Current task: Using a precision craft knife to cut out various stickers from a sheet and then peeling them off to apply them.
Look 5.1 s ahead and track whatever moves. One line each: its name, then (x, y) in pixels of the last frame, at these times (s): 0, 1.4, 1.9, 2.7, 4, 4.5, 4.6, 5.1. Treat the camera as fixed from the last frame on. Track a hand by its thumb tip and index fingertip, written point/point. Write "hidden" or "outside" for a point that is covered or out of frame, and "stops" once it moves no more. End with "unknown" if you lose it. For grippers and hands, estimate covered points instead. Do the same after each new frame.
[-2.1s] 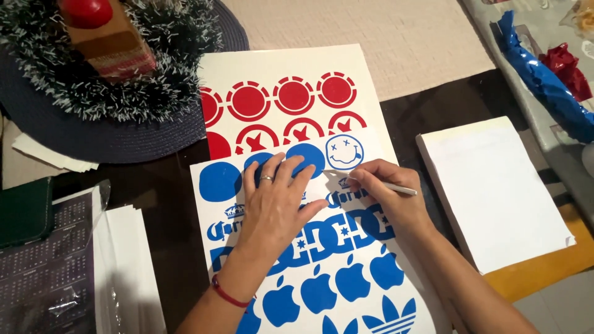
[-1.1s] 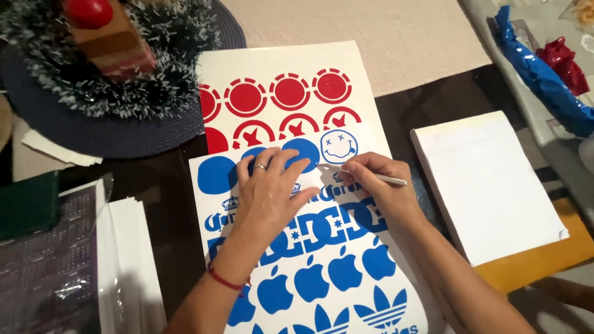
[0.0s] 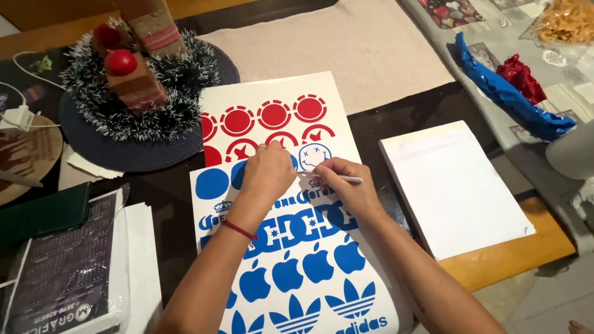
silver craft knife: (331, 176) (322, 169) stops
round blue vinyl cutout: (291, 164) (281, 165) (279, 166) (280, 169) (276, 167) (274, 167) stops
left hand: (285, 159)/(287, 166) (274, 162)/(276, 161) (280, 157)/(278, 155) (280, 157)/(281, 160) (269, 164)/(272, 167) (270, 164)/(270, 167) (270, 165)/(270, 168) (265, 167)/(263, 167)
right hand: (314, 165)/(311, 172) (312, 164)/(306, 160) stops

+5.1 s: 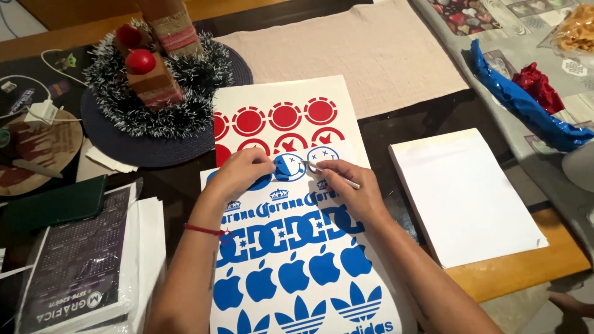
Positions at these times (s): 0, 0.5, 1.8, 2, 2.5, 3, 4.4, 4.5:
silver craft knife: (331, 173) (331, 173) (331, 174) (331, 174) (327, 178) (306, 198) (296, 193) (296, 193)
round blue vinyl cutout: (280, 168) (276, 168) (265, 164) (266, 164) (255, 149) (282, 156) (477, 196) (557, 205)
left hand: (276, 168)/(273, 168) (271, 169)/(270, 170) (253, 154)/(256, 158) (250, 153)/(254, 156) (242, 145)/(245, 146) (265, 151)/(280, 145) (259, 155)/(265, 152) (258, 158)/(261, 153)
right hand: (325, 170)/(318, 163) (325, 171)/(319, 163) (325, 172)/(318, 164) (325, 171)/(318, 164) (320, 180)/(312, 168) (323, 190)/(302, 178) (508, 200)/(516, 186) (571, 206)/(585, 193)

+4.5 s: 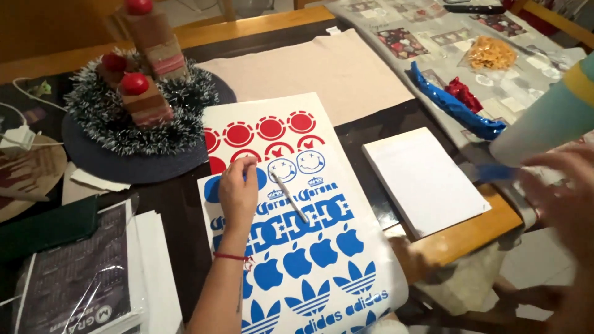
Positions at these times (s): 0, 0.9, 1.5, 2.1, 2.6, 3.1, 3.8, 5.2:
silver craft knife: (289, 197) (289, 197) (289, 197) (289, 197) (289, 197) (290, 191) (304, 162) (302, 176)
round blue vinyl cutout: (495, 173) outside outside outside hidden hidden hidden hidden
left hand: (255, 165)/(256, 161) (257, 171)/(252, 171) (254, 172)/(252, 170) (254, 173)/(251, 171) (239, 173)/(243, 163) (237, 176)/(243, 163) (269, 205)/(257, 183) (269, 206)/(258, 187)
right hand: (503, 172)/(510, 161) outside outside outside (480, 203)/(498, 190) (287, 199)/(299, 194) (302, 161)/(296, 164) (299, 165)/(295, 178)

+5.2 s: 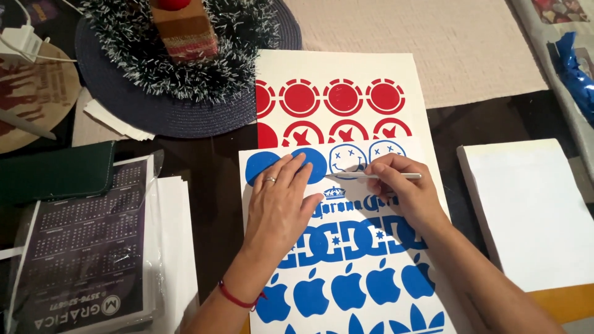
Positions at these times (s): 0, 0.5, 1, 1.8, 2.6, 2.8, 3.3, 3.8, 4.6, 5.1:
silver craft knife: (375, 175) (375, 176) (377, 173) (378, 174) (373, 170) (374, 169) (369, 170) (368, 169) (365, 168) (358, 169)
round blue vinyl cutout: (307, 165) (307, 165) (307, 165) (307, 165) (307, 165) (307, 165) (320, 163) (315, 163) (308, 165) (313, 168)
left hand: (320, 198)/(310, 170) (319, 197)/(312, 171) (319, 196)/(312, 171) (322, 196)/(312, 169) (320, 187)/(313, 167) (318, 178)/(316, 163) (327, 171)/(320, 165) (320, 164)/(316, 174) (298, 162)/(299, 169) (310, 162)/(309, 166)

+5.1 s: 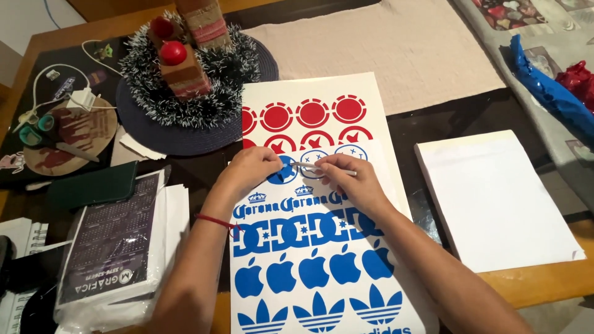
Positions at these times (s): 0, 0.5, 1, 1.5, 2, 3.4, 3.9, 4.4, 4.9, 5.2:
silver craft knife: (326, 169) (325, 168) (326, 168) (325, 169) (324, 168) (326, 168) (328, 164) (350, 141) (363, 138) (376, 128)
round blue vinyl cutout: (283, 169) (282, 172) (282, 171) (279, 170) (275, 169) (254, 168) (243, 150) (285, 134) (335, 173) (342, 162)
left hand: (278, 164)/(280, 168) (289, 158)/(286, 163) (283, 162)/(283, 164) (275, 164)/(276, 164) (269, 164)/(269, 165) (241, 161)/(244, 165) (229, 150)/(234, 150) (266, 139)/(283, 128) (315, 168)/(335, 170) (320, 167)/(338, 169)
right hand: (325, 164)/(317, 163) (324, 164)/(317, 163) (327, 162)/(318, 163) (327, 163)/(318, 163) (326, 162)/(317, 163) (327, 161)/(318, 162) (329, 158)/(320, 160) (366, 127)/(341, 133) (344, 163)/(341, 149) (355, 155)/(357, 142)

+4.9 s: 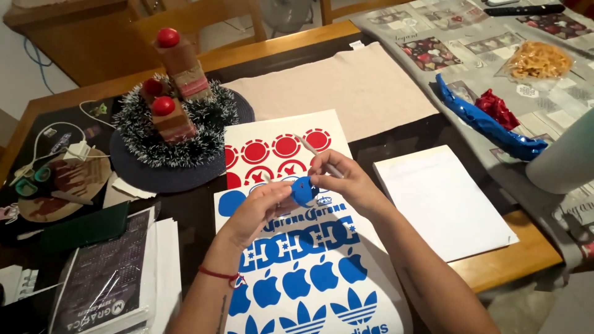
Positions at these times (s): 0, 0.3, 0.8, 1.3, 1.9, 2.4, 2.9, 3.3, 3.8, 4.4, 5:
silver craft knife: (321, 158) (329, 149) (329, 148) (329, 148) (329, 146) (330, 145) (326, 157) (325, 156) (331, 153) (333, 160) (325, 165)
round blue vinyl cutout: (304, 190) (309, 180) (310, 177) (310, 176) (308, 172) (306, 172) (303, 171) (308, 172) (314, 171) stops
left hand: (287, 187)/(305, 188) (290, 185)/(307, 187) (297, 184)/(303, 188) (297, 181)/(302, 186) (303, 184)/(306, 186) (301, 184)/(304, 190) (298, 186)/(298, 186) (302, 186)/(303, 187) (306, 189)/(307, 188) (311, 199)/(305, 188) (314, 169)/(305, 167)
right hand: (308, 178)/(306, 169) (315, 171)/(317, 161) (316, 170)/(315, 160) (316, 169)/(314, 160) (317, 164)/(315, 158) (315, 165)/(313, 156) (305, 184)/(310, 160) (303, 183)/(313, 161) (307, 179)/(317, 157) (313, 176)/(318, 154) (304, 186)/(309, 160)

